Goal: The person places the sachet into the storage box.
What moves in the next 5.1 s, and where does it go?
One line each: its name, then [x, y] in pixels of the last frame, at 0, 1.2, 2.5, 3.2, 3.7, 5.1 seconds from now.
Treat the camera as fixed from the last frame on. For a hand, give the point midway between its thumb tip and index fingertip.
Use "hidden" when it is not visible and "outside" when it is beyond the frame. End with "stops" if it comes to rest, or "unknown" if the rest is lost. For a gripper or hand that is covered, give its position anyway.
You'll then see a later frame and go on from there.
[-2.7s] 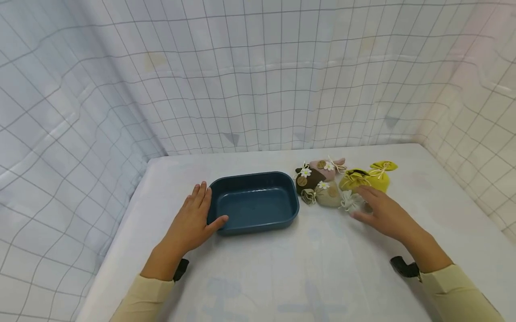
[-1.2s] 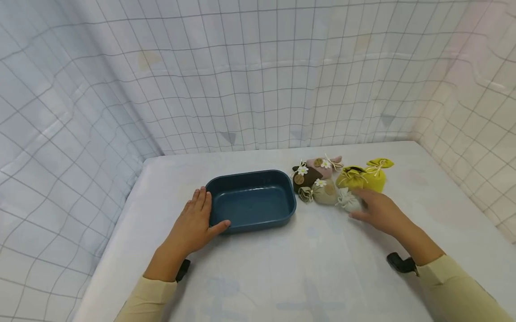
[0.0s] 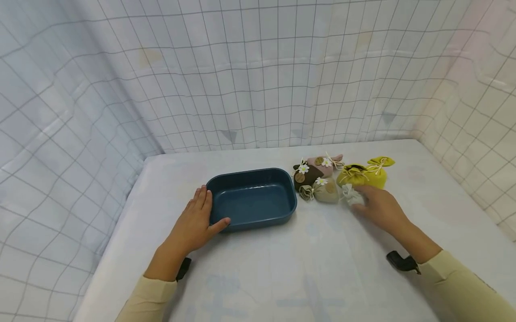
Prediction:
white cloth sachet: [356, 198] [340, 180] [280, 160] [247, 162] [231, 173] [226, 190]
right hand: [345, 197] [330, 180] [267, 159] [232, 162] [216, 172] [211, 190]

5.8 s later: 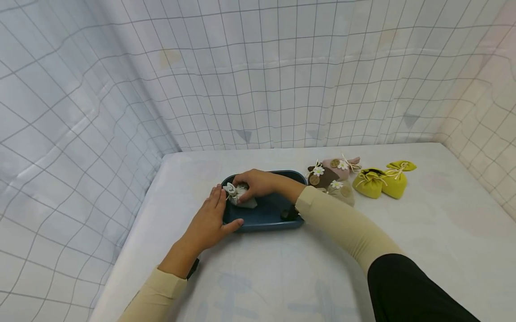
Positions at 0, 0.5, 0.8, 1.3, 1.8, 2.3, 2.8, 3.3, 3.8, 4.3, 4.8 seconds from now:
right hand: [227, 195] [232, 188] [246, 174] [287, 168] [322, 170] [354, 166] [377, 170] [373, 182] [369, 185] [363, 183] [361, 183]

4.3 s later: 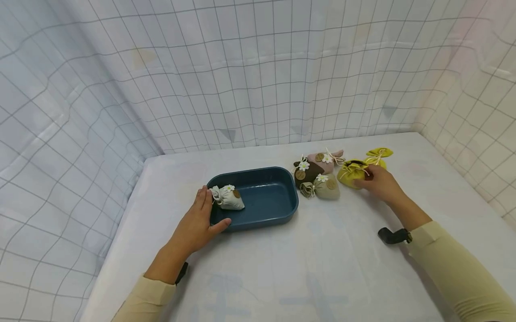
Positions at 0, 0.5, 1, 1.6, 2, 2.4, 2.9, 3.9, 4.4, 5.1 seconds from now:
yellow sachet with dark opening: [352, 174] [350, 173] [348, 168] [343, 166] [328, 163] [305, 159] [284, 156] [247, 164] [242, 172] [242, 186]
right hand: [347, 176] [345, 176] [344, 168] [340, 163] [325, 160] [304, 156] [282, 154] [245, 160] [240, 168] [240, 183]

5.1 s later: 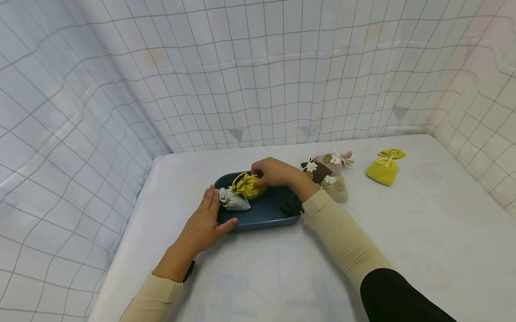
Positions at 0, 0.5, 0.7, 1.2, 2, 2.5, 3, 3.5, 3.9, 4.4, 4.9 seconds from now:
right hand: [247, 183] [250, 182] [251, 180] [259, 170] [327, 160] [372, 163] [390, 164] [386, 167] [383, 166] [380, 166] [379, 166]

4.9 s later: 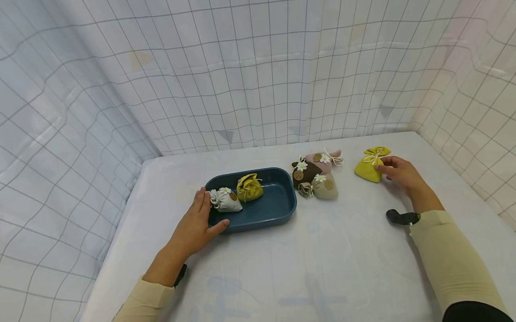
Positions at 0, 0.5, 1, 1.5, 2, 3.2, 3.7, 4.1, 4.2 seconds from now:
yellow sachet with white drawstring: [371, 166] [370, 165] [364, 158] [350, 156] [338, 154] [298, 153] [285, 157] [276, 164] [274, 167]
right hand: [367, 164] [365, 162] [361, 154] [350, 152] [338, 150] [294, 149] [281, 153] [272, 159] [269, 161]

